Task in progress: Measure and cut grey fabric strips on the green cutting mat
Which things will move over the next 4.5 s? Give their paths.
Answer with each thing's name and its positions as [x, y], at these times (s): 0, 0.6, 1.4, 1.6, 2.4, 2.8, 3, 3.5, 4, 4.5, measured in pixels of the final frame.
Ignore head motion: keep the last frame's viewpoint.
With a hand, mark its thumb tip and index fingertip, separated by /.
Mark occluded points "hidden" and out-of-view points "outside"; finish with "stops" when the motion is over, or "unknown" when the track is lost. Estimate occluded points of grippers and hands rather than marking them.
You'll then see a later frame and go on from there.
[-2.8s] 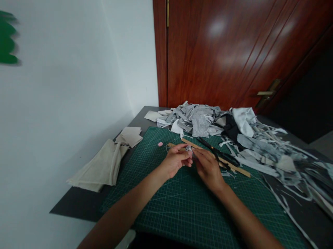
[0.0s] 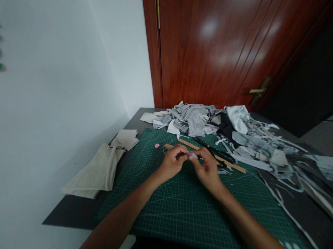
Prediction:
right hand: [191, 156]/[189, 156] [188, 155]/[189, 154] [192, 155]/[190, 153] [191, 155]/[190, 154] [187, 158]/[190, 154] [189, 157]/[190, 157] [189, 155]/[190, 157] [187, 154]/[185, 158] [182, 158]/[183, 163] [187, 156]/[186, 160]

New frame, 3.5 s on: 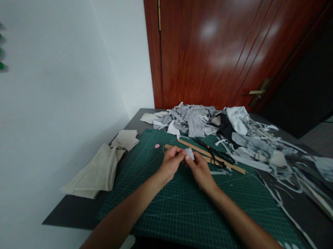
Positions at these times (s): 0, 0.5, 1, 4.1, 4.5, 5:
small grey fabric piece: [189, 154] [188, 158] [189, 155] [170, 164] stops
long grey fabric strip: hidden hidden hidden hidden [194, 123] [166, 157]
left hand: [189, 150]/[184, 154] [189, 152]/[183, 157] [189, 153]/[187, 159] [190, 159]/[190, 165] [185, 153]/[172, 141] unknown
right hand: [187, 155]/[185, 158] [182, 159]/[183, 164] [187, 156]/[187, 160] [185, 133]/[182, 135] [190, 121]/[189, 122] [158, 185]/[151, 177]

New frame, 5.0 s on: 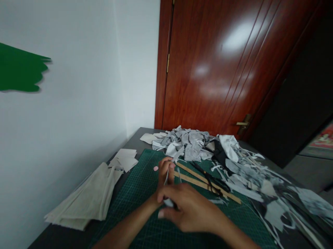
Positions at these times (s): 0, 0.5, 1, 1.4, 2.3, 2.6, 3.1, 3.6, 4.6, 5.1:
long grey fabric strip: [171, 181] [194, 160] [199, 174] [205, 176] [203, 192] [199, 191] [192, 192] [175, 178] [178, 182] [177, 182]
black scissors: [211, 179] [211, 179] hidden hidden [208, 175] [208, 176] [203, 173] [187, 192] stops
right hand: [163, 212]/[157, 202] [209, 161]/[205, 158] [208, 167]/[210, 174] [207, 168]/[200, 174] [214, 186]/[210, 174] [211, 188]/[211, 176] [205, 180]/[198, 172] [193, 207]/[182, 189] [190, 206]/[180, 187] [187, 207]/[179, 186]

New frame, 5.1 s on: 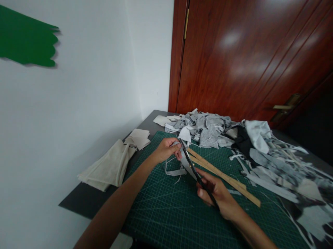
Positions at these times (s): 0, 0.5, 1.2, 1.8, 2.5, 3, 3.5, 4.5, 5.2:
long grey fabric strip: [187, 165] [187, 164] [199, 179] [199, 178] [199, 178] [196, 171] [227, 169] [231, 189] [197, 204]
black scissors: [198, 178] [197, 180] [222, 159] [241, 171] stops
thin grey fabric offcut: hidden hidden hidden hidden [247, 154] [232, 162] stops
left hand: [184, 145]/[179, 148] [184, 145]/[179, 148] [184, 143]/[183, 150] [200, 160]/[210, 161] [187, 171]/[191, 169] [185, 166]/[193, 158] [199, 167]/[194, 141] [198, 172]/[193, 172] [189, 171]/[191, 172]
right hand: [196, 191]/[188, 169] [194, 190]/[187, 169] [218, 170]/[220, 158] [214, 173]/[209, 168] [270, 152]/[265, 156] [201, 178]/[199, 176] [228, 167]/[224, 169] [239, 196]/[237, 198] [194, 194]/[190, 193]

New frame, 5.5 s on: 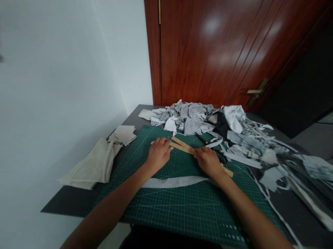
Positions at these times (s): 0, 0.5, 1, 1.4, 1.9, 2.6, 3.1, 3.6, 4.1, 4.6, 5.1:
wooden ruler: [194, 151] [203, 147] [182, 188] [175, 213] [171, 206] [163, 206] [170, 194] [178, 188] [182, 187] stops
left hand: [172, 148]/[173, 145] [202, 209]/[200, 185] [200, 221]/[190, 188] [190, 215]/[178, 182] [173, 195]/[175, 183] [171, 193]/[174, 187] [168, 184]/[174, 181] [169, 180]/[175, 177] stops
right hand: [196, 155]/[194, 154] [200, 150]/[198, 149] [181, 174]/[180, 177] [179, 185]/[178, 188] [183, 193]/[184, 189] [190, 199]/[190, 196] [189, 185]/[190, 185] [202, 187]/[198, 184] [211, 186]/[205, 184] [216, 183]/[210, 183] [218, 187]/[214, 181]

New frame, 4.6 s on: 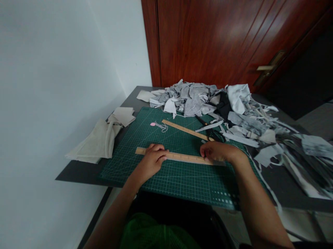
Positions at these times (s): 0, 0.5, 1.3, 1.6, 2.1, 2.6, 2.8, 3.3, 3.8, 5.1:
pink tailor's chalk: [152, 124] [152, 124] [152, 124] [152, 124] [152, 124] [152, 124] [152, 124] [151, 126] [154, 125] [215, 161]
left hand: [165, 156]/[172, 153] [164, 156]/[171, 154] [164, 155]/[170, 154] [164, 155]/[171, 153] [163, 157]/[170, 154] [164, 158]/[169, 159] [163, 158]/[169, 159] [164, 158]/[169, 158] [165, 157]/[170, 158] [164, 155]/[170, 154]
right hand: [210, 160]/[204, 160] [212, 163]/[208, 158] [210, 127]/[207, 124] [209, 135]/[213, 129] [192, 138]/[191, 133] [168, 162]/[164, 160] [169, 163]/[163, 161] [152, 129]/[149, 128] [148, 125]/[149, 121] [214, 160]/[210, 158]

